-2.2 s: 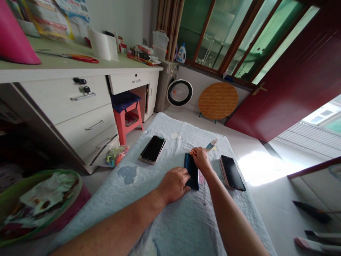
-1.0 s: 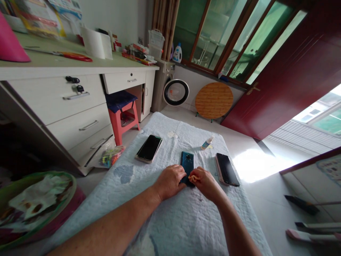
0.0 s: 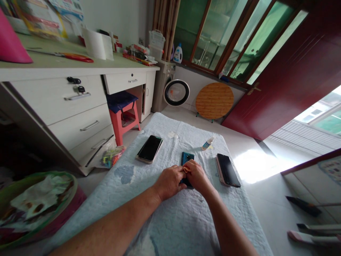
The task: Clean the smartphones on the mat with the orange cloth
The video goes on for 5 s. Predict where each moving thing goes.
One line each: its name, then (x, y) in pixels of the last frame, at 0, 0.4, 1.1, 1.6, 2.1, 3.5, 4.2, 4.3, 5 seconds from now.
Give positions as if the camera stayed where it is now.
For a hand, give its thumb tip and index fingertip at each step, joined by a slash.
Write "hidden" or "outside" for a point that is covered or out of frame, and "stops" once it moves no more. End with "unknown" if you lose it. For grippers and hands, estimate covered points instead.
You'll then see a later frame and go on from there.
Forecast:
orange cloth: (186, 169) (190, 175) (185, 173) (190, 182) (197, 178) (204, 173) (207, 170) (206, 172) (214, 171)
left hand: (186, 187)/(187, 179) (187, 185)/(184, 182) (188, 187)/(187, 162) (188, 187)/(187, 162) (187, 187)/(187, 164) (185, 187)/(186, 165) (185, 187)/(186, 167) (185, 187)/(186, 166) (183, 169)/(186, 163)
right hand: (186, 170)/(183, 173) (191, 175)/(188, 177) (186, 173)/(181, 174) (191, 183)/(185, 184) (196, 181)/(193, 182) (203, 173)/(202, 171) (206, 171)/(203, 169) (204, 173)/(202, 169) (191, 173)/(190, 166)

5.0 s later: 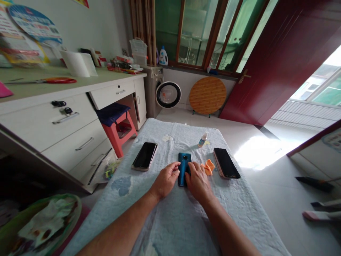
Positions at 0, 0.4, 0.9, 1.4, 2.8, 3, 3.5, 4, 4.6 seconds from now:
blue-backed smartphone: (184, 169) (185, 169) (178, 164) (174, 167) (180, 166) (180, 166) (201, 157) (225, 159) (225, 159)
left hand: (179, 170)/(182, 163) (179, 172)/(182, 163) (181, 167)/(182, 160) (168, 166)/(171, 159) (168, 163)/(172, 156) (167, 162)/(169, 154) (165, 161)/(163, 152) (167, 162)/(166, 154) (168, 163)/(168, 155)
right hand: (188, 173)/(187, 166) (191, 170)/(189, 164) (181, 175)/(179, 162) (203, 171)/(202, 165) (182, 178)/(185, 160) (181, 177)/(185, 160) (201, 166)/(207, 152) (222, 162)/(232, 154) (222, 163)/(232, 155)

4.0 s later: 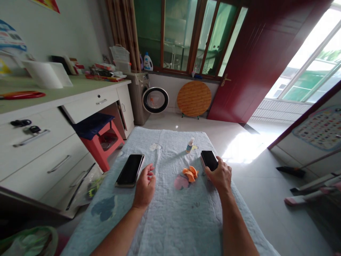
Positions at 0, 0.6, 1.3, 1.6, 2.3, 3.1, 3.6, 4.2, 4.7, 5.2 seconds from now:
left hand: (153, 175)/(153, 165) (154, 175)/(154, 166) (154, 175)/(155, 167) (154, 176)/(156, 167) (146, 170)/(145, 161) (137, 171)/(128, 163) (137, 172)/(128, 161) (136, 173)/(128, 161) (141, 172)/(133, 162) (137, 171)/(129, 162)
right hand: (208, 167)/(217, 157) (209, 167)/(217, 158) (208, 167)/(218, 160) (208, 167)/(218, 160) (190, 172)/(190, 166) (190, 173)/(189, 170) (191, 173)/(187, 175) (187, 177)/(186, 177) (187, 176)/(187, 181) (189, 174)/(187, 169)

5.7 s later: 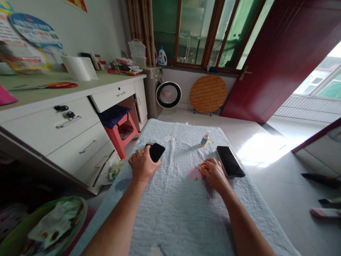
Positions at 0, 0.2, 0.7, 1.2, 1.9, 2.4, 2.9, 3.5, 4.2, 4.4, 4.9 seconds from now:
orange cloth: (204, 168) (202, 168) (202, 167) (198, 165) (193, 168) (193, 167) (191, 162) (189, 173) (194, 164) (195, 162) (184, 161)
black smartphone: (155, 154) (167, 159) (177, 169) (183, 178) (188, 176) stops
left hand: (157, 159)/(149, 147) (169, 164)/(163, 150) (181, 176)/(173, 161) (183, 199)/(184, 165) (189, 193)/(188, 170) (190, 192)/(188, 173) stops
right hand: (203, 168)/(201, 170) (203, 168)/(201, 169) (202, 168)/(200, 168) (198, 166)/(197, 160) (192, 166)/(189, 167) (193, 164)/(192, 166) (193, 164)/(188, 164) (194, 178)/(189, 180) (197, 166)/(194, 166) (197, 163)/(194, 163) (186, 160)/(182, 161)

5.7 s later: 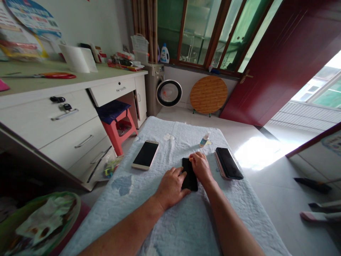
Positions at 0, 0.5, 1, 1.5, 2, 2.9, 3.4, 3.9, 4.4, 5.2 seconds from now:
orange cloth: (191, 159) (184, 159) (184, 180) (189, 170) (192, 157) (184, 157) (191, 156) (182, 156) (192, 157) (198, 170)
left hand: (190, 192)/(188, 174) (191, 192)/(187, 173) (188, 191)/(183, 162) (190, 193)/(186, 171) stops
right hand: (193, 159)/(189, 160) (186, 160)/(182, 162) (187, 182)/(182, 186) (191, 172)/(186, 172) (195, 159)/(190, 158) (187, 160)/(182, 159) (193, 159)/(188, 158) (185, 159)/(179, 157) (194, 160)/(189, 158) (199, 173)/(195, 174)

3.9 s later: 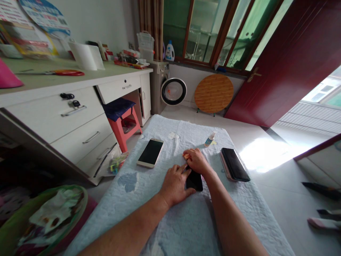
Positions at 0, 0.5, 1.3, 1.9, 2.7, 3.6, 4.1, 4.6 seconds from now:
orange cloth: (186, 156) (197, 157) (203, 170) (205, 184) (198, 158) (188, 160) (186, 158) (186, 169)
left hand: (198, 192)/(193, 171) (197, 192)/(192, 171) (196, 191)/(192, 170) (197, 190)/(191, 170) (194, 190)/(192, 170) (195, 190)/(187, 158) stops
right hand: (190, 159)/(184, 156) (199, 160)/(194, 158) (205, 174)/(200, 174) (207, 186)/(201, 187) (200, 160)/(196, 162) (189, 160)/(186, 160) (186, 159)/(185, 163) (186, 169)/(185, 174)

